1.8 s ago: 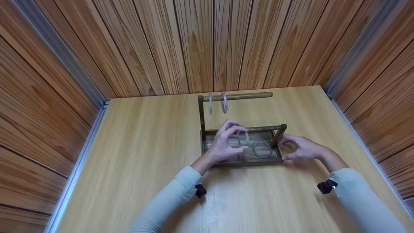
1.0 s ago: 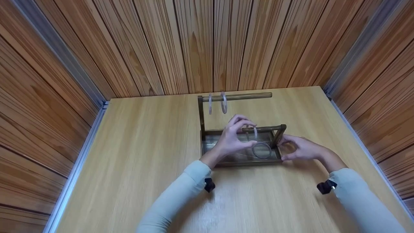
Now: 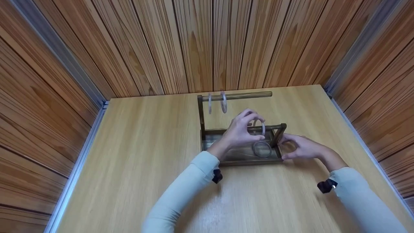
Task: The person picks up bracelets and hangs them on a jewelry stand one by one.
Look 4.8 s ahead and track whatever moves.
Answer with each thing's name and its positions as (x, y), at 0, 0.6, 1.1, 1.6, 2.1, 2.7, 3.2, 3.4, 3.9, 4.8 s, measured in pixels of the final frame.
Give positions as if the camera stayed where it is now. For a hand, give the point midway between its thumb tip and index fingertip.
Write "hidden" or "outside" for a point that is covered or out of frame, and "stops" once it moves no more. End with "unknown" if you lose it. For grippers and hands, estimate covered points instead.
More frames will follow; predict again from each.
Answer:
translucent pale pink bangle: (259, 127) (265, 126) (268, 126) (268, 127) (269, 129) stops
left hand: (267, 130) (274, 129) (275, 129) (275, 130) (275, 131) (276, 130) (275, 130) (273, 130) (265, 132) (255, 142)

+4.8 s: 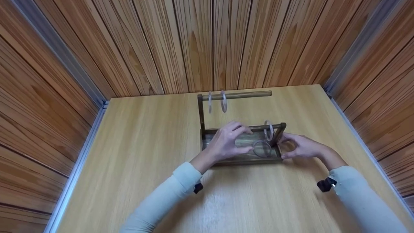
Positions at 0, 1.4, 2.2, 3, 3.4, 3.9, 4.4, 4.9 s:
translucent pale pink bangle: (261, 149) (261, 149) (261, 149) (263, 150) (261, 150) (259, 150) (254, 150) (251, 149)
left hand: (255, 142) (258, 151) (268, 153) (270, 153) (267, 153) (263, 154) (258, 154) (257, 155)

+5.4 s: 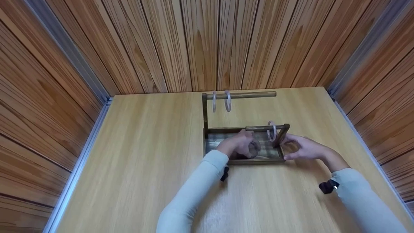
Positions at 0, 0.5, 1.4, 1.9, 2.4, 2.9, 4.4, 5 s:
translucent pale pink bangle: (253, 149) (245, 145) (231, 145) (226, 144) (227, 144) (230, 144) (251, 131) (260, 128)
left hand: (257, 154) (250, 152) (237, 149) (234, 148) (234, 146) (238, 146) (258, 134) (266, 131)

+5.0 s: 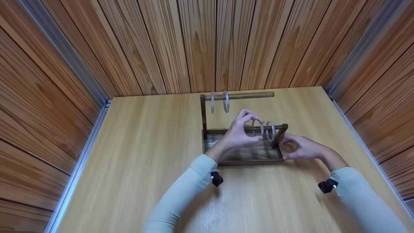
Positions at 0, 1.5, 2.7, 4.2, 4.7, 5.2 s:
left hand: (265, 131) (265, 133) (265, 133) (266, 132) (263, 132) (256, 133)

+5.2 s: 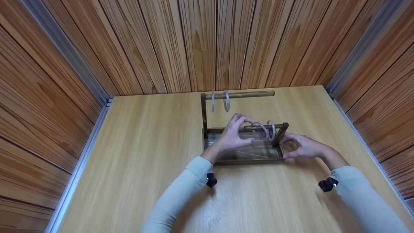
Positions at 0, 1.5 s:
left hand: (257, 132) (224, 143)

